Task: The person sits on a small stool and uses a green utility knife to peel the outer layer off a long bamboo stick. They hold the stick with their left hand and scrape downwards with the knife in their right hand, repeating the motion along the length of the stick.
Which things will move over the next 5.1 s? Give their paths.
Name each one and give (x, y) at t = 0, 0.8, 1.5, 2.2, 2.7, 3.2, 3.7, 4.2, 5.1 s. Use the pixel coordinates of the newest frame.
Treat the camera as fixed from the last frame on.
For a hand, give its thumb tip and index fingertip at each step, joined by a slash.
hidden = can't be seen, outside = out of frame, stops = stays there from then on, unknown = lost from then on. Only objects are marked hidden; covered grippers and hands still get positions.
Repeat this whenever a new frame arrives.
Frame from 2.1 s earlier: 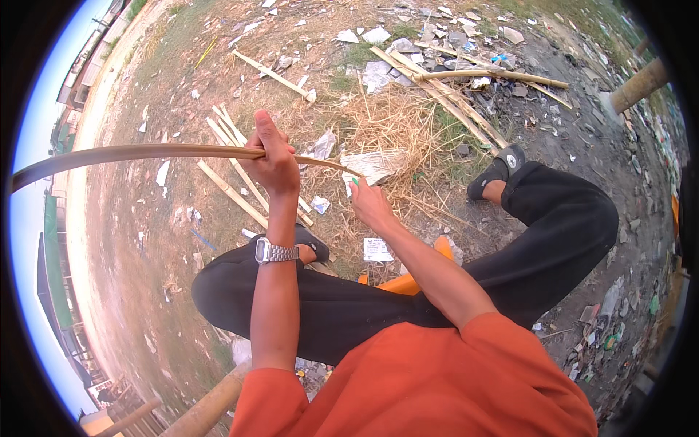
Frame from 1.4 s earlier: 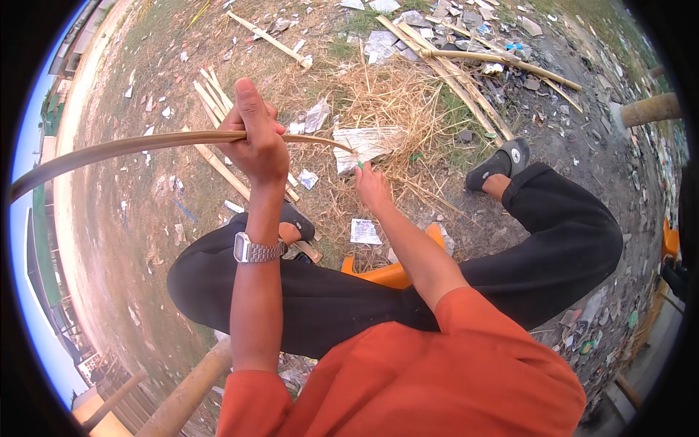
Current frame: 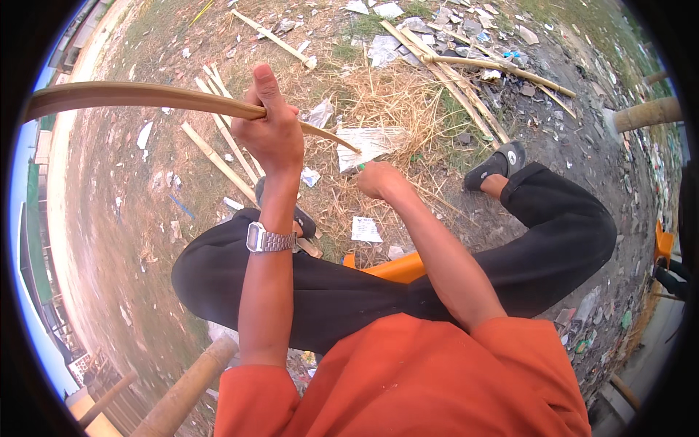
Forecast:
long split bamboo stick: (232, 107) (232, 104) (232, 112) (229, 121) (234, 116) (234, 115) (232, 116) (232, 122) (229, 215)
green utility knife: (360, 166) (324, 145) (319, 148) (320, 152) (333, 150) (344, 151) (353, 155) (360, 165) (328, 189)
left hand: (260, 65)/(288, 109) (256, 77)/(288, 113) (234, 80)/(268, 116) (247, 91)/(275, 129) (252, 83)/(280, 124) (240, 80)/(277, 116) (233, 78)/(265, 117) (228, 83)/(263, 125) (273, 155)/(265, 195)
right hand: (363, 174)/(371, 183) (329, 151)/(331, 165) (322, 160)/(328, 169) (323, 160)/(326, 169) (336, 162)/(338, 169) (340, 156)/(343, 162) (346, 157)/(350, 163) (357, 168)/(364, 173) (321, 195)/(330, 204)

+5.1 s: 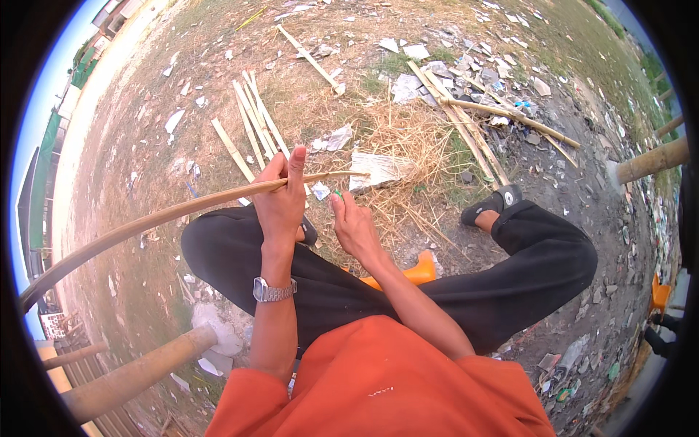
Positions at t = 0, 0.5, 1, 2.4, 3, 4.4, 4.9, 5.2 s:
long split bamboo stick: (253, 189) (253, 202) (253, 198) (267, 189) (262, 208) (286, 165) (284, 167) (291, 158)
green utility knife: (337, 193) (327, 200) (323, 203) (357, 187) (385, 184) (385, 185) (399, 187) (387, 192)
left hand: (301, 148)/(286, 182) (299, 164)/(282, 193) (299, 164)/(283, 191) (309, 156)/(295, 185) (302, 161)/(289, 193) (277, 161)/(271, 157) (299, 161)/(297, 157) (301, 160)/(300, 149)
right hand: (331, 196)/(337, 208) (325, 207)/(331, 217) (321, 209)/(332, 214) (354, 193)/(362, 200) (382, 181)/(391, 188) (376, 190)/(375, 189) (382, 189)/(392, 171) (371, 195)/(376, 193)

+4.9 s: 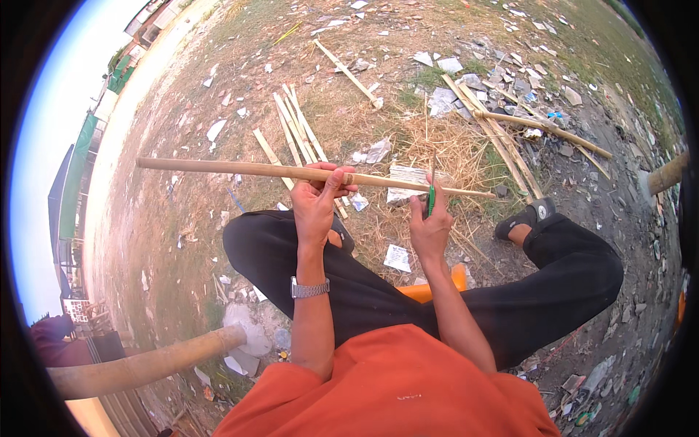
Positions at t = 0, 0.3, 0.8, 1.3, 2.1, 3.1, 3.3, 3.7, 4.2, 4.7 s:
long split bamboo stick: (322, 175) (329, 167) (441, 130) (402, 81) (314, 132) (321, 172) (303, 163) (299, 159) (319, 124) (344, 152)
green utility knife: (431, 197) (421, 203) (488, 111) (400, 75) (399, 184) (387, 187) (383, 183) (438, 211) (410, 189) (418, 189)
left hand: (336, 169)/(335, 166) (338, 169)/(337, 159) (346, 158)/(345, 166) (409, 139)/(404, 131) (368, 148)/(368, 143) (358, 177)/(368, 172) (352, 171)/(358, 168) (363, 169)/(366, 164) (382, 149)/(381, 145) (383, 160)/(385, 157)
right hand: (416, 198)/(425, 182) (406, 205)/(410, 203) (454, 116)/(462, 113) (384, 96)/(383, 82) (394, 189)/(400, 192) (383, 195)/(393, 195) (380, 191)/(389, 192) (434, 211)/(439, 216) (407, 195)/(414, 199) (420, 199)/(423, 201)

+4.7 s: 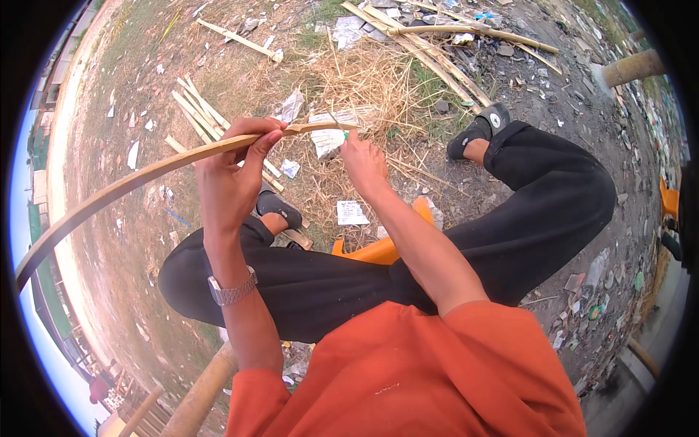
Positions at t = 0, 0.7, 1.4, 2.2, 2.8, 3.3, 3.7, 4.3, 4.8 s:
long split bamboo stick: (224, 145) (205, 145) (189, 25) (372, 85) (200, 166) (216, 187) (211, 192) (214, 201) (211, 204)
green utility knife: (346, 134) (369, 136) (376, 140) (389, 156) (333, 145) (324, 160) (317, 160) (343, 154) (345, 150)
left hand: (276, 132)/(278, 127) (287, 123)/(284, 117) (267, 47)/(263, 58) (305, 88)/(298, 89) (259, 136)/(259, 134) (267, 158)/(265, 152) stops
right hand: (352, 144)/(357, 146) (368, 138)/(376, 138) (376, 146)/(385, 145) (382, 162)/(392, 159) (333, 155)/(344, 153) (323, 173)/(335, 171) (318, 174)/(332, 172) (337, 163)/(349, 159) (340, 163)/(351, 160)

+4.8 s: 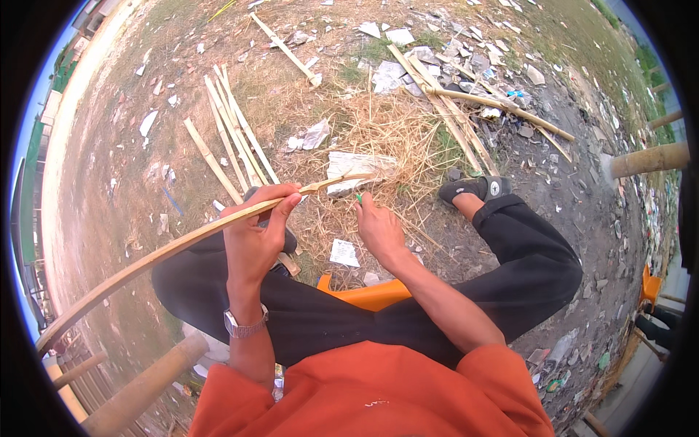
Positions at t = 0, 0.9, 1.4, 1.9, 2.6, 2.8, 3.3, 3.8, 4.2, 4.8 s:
long split bamboo stick: (232, 220) (246, 212) (251, 218) (257, 241) (251, 228) (258, 226) (255, 221) (257, 220) (241, 209) (236, 219)
green utility knife: (359, 199) (377, 196) (374, 192) (356, 188) (366, 203) (370, 201) (374, 193) (374, 192) (384, 167) (373, 210)
left hand: (294, 198)/(294, 192) (301, 197)/(301, 188) (304, 197)/(305, 190) (318, 215)/(318, 205) (312, 207)/(315, 197) (317, 207)/(319, 198) (314, 205)/(315, 196) (313, 203)/(315, 194) (306, 196)/(307, 188) (314, 208)/(316, 198)
right hand: (352, 210)/(362, 209) (368, 202)/(377, 203) (372, 198)/(379, 199) (358, 198)/(368, 199) (361, 212)/(369, 211) (365, 210)/(373, 210) (368, 200)/(377, 201) (378, 200)/(384, 198) (381, 179)/(389, 180) (366, 218)/(373, 217)

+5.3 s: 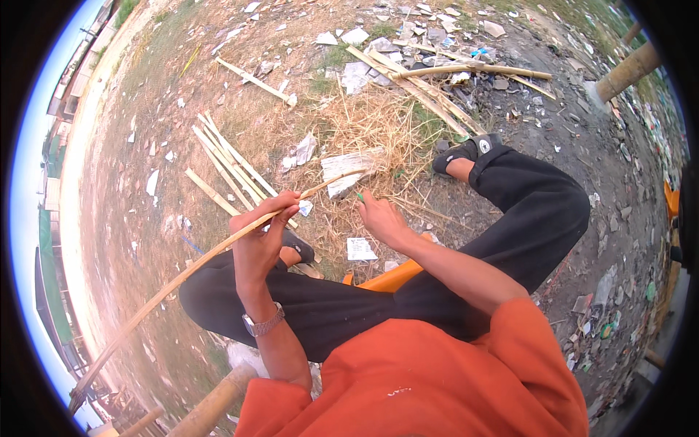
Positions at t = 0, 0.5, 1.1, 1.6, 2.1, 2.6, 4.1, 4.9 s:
long split bamboo stick: (240, 233) (244, 242) (247, 237) (246, 231) (244, 231) (252, 233) (230, 245) (242, 242)
green utility knife: (360, 197) (349, 197) (348, 195) (347, 187) (354, 184) (373, 181) (392, 166) (333, 202)
left hand: (296, 208)/(296, 200) (299, 214)/(298, 205) (299, 211)/(298, 204) (299, 208)/(299, 201) (294, 204)/(295, 195) (296, 211)/(295, 203) (277, 207)/(278, 199) (289, 212)/(288, 203)
right hand: (357, 204)/(365, 203) (348, 208)/(356, 203) (350, 205)/(358, 201) (350, 194)/(360, 192) (358, 190)/(366, 189) (373, 188)/(380, 187) (388, 169)/(397, 167) (334, 210)/(342, 207)

